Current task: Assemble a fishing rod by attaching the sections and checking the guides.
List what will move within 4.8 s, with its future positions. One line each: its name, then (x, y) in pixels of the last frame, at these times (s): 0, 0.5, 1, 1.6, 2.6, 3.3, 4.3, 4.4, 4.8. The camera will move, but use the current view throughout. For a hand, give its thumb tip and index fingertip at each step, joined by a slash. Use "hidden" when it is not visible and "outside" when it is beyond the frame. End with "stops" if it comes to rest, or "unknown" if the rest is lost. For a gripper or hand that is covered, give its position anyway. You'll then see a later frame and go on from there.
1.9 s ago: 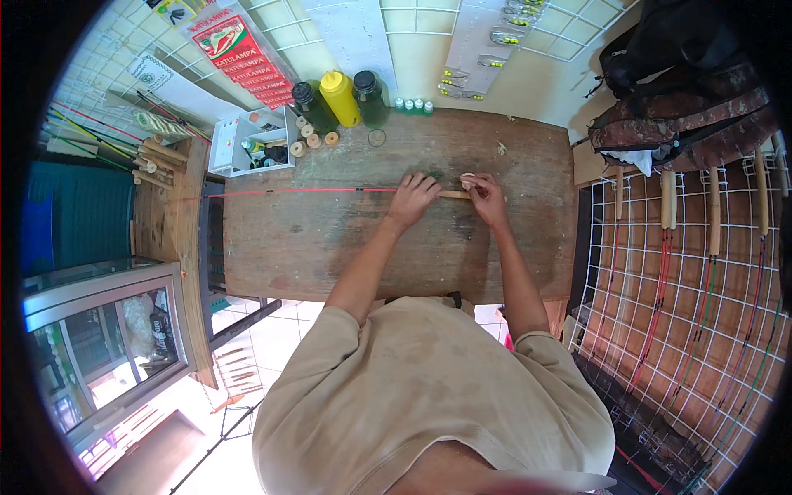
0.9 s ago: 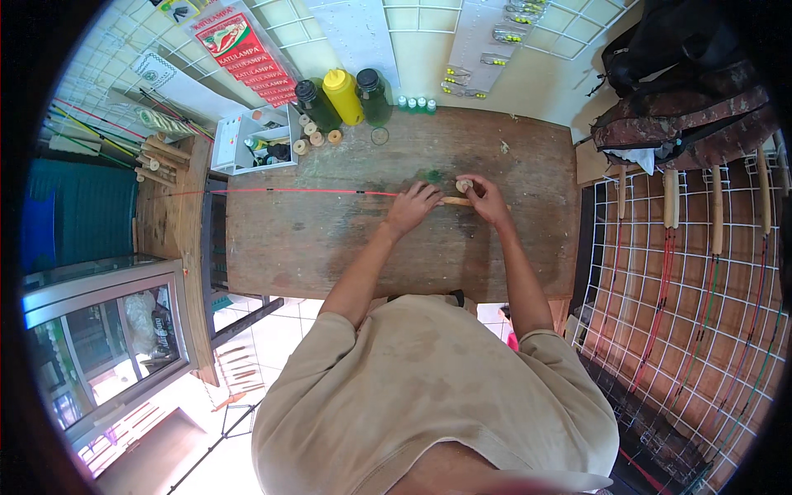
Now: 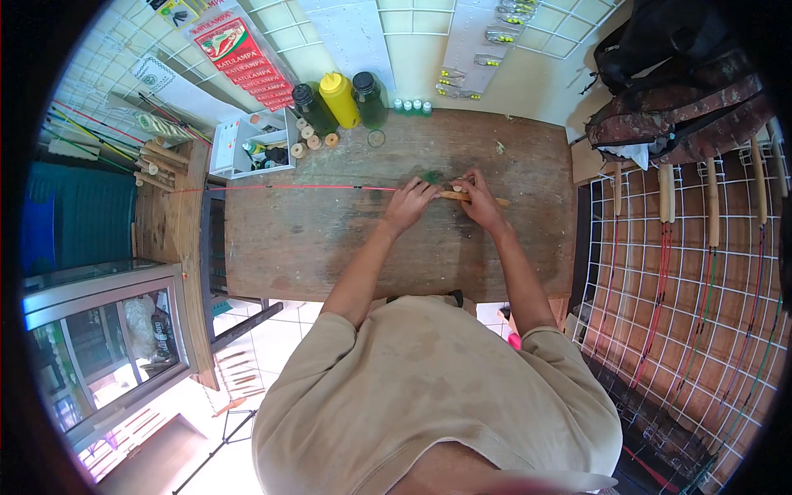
red fishing rod with wooden handle: (358, 187) (367, 188) (372, 192) (374, 187) (372, 189) (378, 189) (380, 188) (382, 187) (372, 185)
small wooden spool reel: (458, 188) (471, 190) (478, 196) (481, 193) (468, 191) stops
left hand: (436, 199)/(437, 189) (452, 202)/(448, 191) (457, 195)/(452, 187) (460, 192)/(455, 184) (452, 192)/(448, 184) (454, 194)/(452, 183) (454, 196)/(453, 180) (451, 197)/(451, 180) (420, 210)/(415, 197)
right hand: (460, 202)/(452, 185) (473, 201)/(469, 184) (473, 201)/(475, 186) (478, 200)/(480, 185) (469, 198)/(465, 182) (471, 199)/(470, 184) (470, 201)/(470, 179) (468, 201)/(469, 178) (448, 205)/(447, 186)

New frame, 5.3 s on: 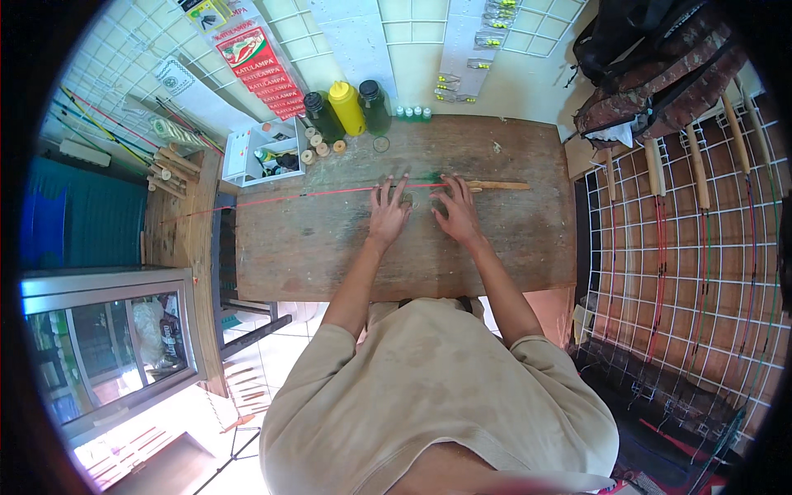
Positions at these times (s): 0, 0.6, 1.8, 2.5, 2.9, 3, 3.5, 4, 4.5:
left hand: (410, 213)/(406, 207) (439, 209)/(436, 204) (467, 192)/(466, 181) (458, 193)/(459, 186) (464, 194)/(464, 184) (467, 196)/(468, 184) (468, 199)/(473, 184) (474, 203)/(475, 182) (469, 204)/(473, 188)
right hand: (435, 211)/(434, 196) (450, 211)/(447, 196) (483, 186)/(477, 170) (469, 200)/(469, 185) (480, 200)/(481, 189) (481, 201)/(482, 189) (478, 202)/(480, 188) (475, 205)/(477, 188) (473, 208)/(479, 188)

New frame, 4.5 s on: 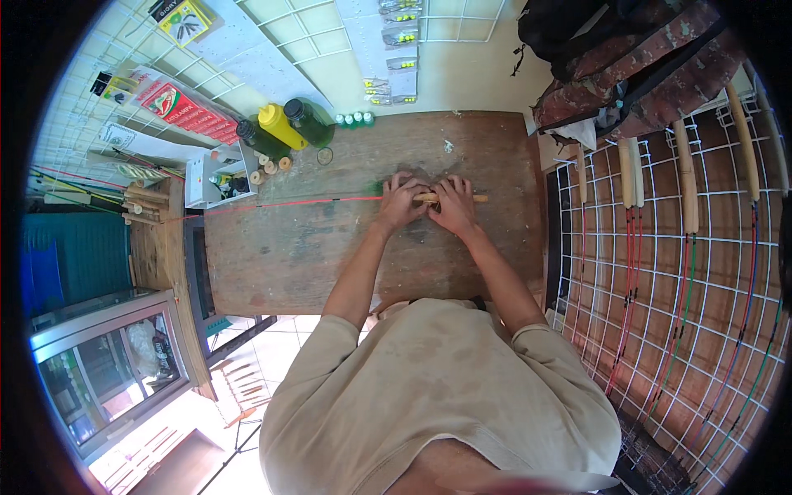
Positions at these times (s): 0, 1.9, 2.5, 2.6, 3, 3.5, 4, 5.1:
red fishing rod with wooden handle: (337, 199) (332, 196) (335, 217) (335, 216) (337, 217) (335, 216) (335, 214) (303, 190)
small wooden spool reel: (431, 200) (434, 184) (427, 199) (427, 199) (427, 199) (428, 198) (431, 200) (407, 215)
left hand: (424, 208)/(427, 191) (421, 201)/(427, 186) (425, 205)/(422, 195) (424, 204)/(421, 193) (420, 199)/(417, 194) (422, 204)/(420, 190) (418, 219)/(414, 205) (395, 228)/(391, 222)
right hand: (429, 211)/(434, 189) (446, 197)/(441, 178) (434, 204)/(425, 192) (433, 204)/(426, 193) (435, 199)/(427, 188) (441, 201)/(434, 190) (444, 216)/(439, 196) (413, 234)/(419, 213)

